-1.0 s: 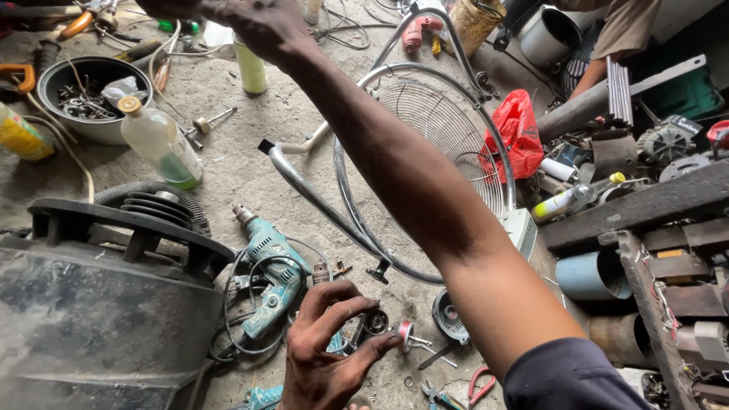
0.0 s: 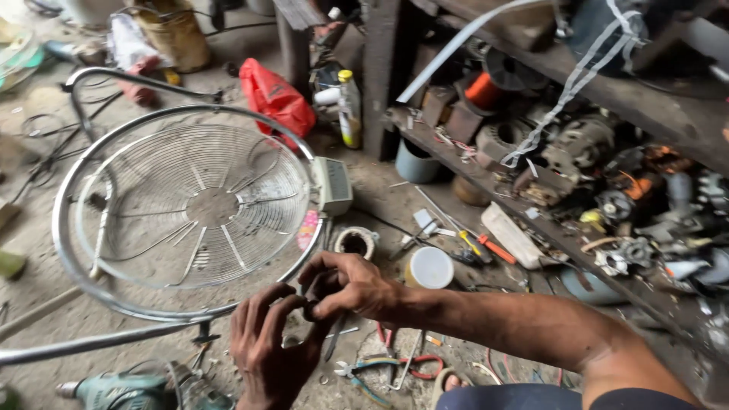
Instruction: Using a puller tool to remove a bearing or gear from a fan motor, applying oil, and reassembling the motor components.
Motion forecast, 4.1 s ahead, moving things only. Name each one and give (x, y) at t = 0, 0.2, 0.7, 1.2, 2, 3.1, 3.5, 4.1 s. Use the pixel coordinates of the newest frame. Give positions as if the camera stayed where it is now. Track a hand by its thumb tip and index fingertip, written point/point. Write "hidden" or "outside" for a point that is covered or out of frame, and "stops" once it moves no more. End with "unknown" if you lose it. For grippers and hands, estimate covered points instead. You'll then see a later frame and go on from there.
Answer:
small round metal bearing: (310, 309) (338, 289) (378, 264) (374, 251) (365, 267) (383, 263) (384, 267) (373, 272)
left hand: (324, 302)/(302, 301) (360, 290)/(335, 278) (385, 281)/(394, 233) (386, 252)/(374, 237) (382, 292)/(367, 235) (363, 255)/(341, 200) (357, 263)/(342, 212) (379, 292)/(385, 251)
right hand: (317, 314)/(303, 286) (343, 292)/(333, 263) (382, 268)/(380, 237) (371, 255)/(380, 224) (364, 271)/(370, 242) (382, 267)/(387, 235) (383, 268)/(386, 239) (377, 274)/(369, 241)

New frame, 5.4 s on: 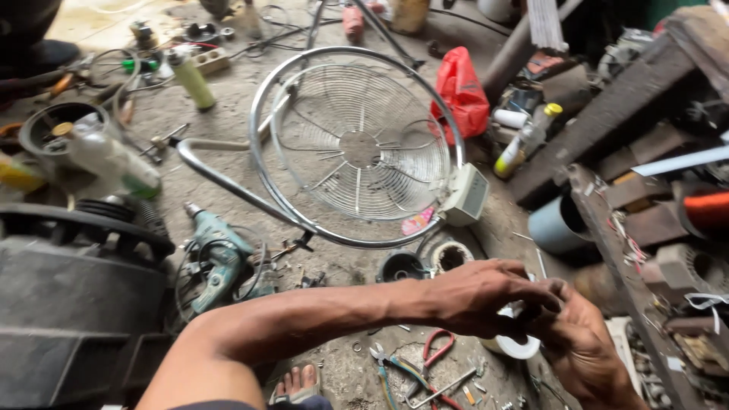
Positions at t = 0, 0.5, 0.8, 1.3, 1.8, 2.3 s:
small round metal bearing: hidden hidden hidden hidden (515, 309) (531, 313)
left hand: (528, 337)/(559, 306) (518, 312)/(560, 284) (517, 345)/(571, 292) (520, 329)/(568, 295) (527, 339)/(558, 291) (528, 341)/(571, 286)

